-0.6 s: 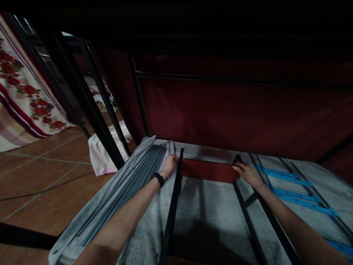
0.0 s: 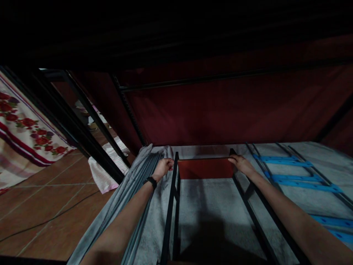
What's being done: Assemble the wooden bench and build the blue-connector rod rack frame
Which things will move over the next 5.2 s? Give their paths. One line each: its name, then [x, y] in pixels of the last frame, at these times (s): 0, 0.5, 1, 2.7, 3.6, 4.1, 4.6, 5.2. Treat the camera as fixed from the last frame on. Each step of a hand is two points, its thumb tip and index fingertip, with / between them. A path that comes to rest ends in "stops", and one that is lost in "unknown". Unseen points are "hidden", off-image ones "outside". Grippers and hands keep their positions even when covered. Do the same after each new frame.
left hand: [175, 164]/[175, 166] [177, 165]/[175, 167] [177, 163]/[175, 167] [177, 162]/[174, 162] [175, 161]/[176, 157] [176, 162]/[173, 163] unknown

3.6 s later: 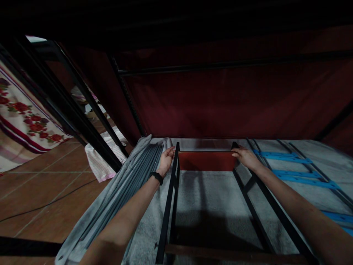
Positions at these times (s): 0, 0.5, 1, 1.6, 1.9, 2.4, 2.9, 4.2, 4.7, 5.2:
right hand: [233, 153]/[229, 152] [233, 153]/[229, 152] [233, 153]/[229, 152] [233, 153]/[229, 152] [233, 153]/[229, 152] [233, 153]/[229, 152] [233, 153]/[229, 152] [233, 154]/[229, 153] [232, 152]/[231, 144] [249, 162]/[243, 156]

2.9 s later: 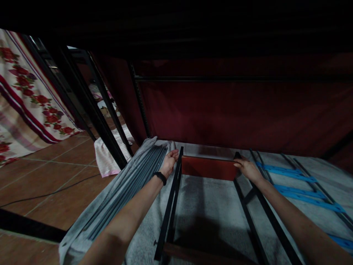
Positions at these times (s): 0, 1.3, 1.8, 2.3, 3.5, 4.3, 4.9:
wooden bench with black metal frame: [212, 205] [212, 205] [214, 204] [215, 205] [205, 199] stops
left hand: [180, 154]/[178, 153] [179, 156]/[178, 155] [166, 182]/[166, 178] unknown
right hand: [235, 163]/[232, 162] [236, 164]/[232, 162] [235, 162]/[234, 154] [251, 173]/[245, 167] [267, 176]/[261, 177] unknown

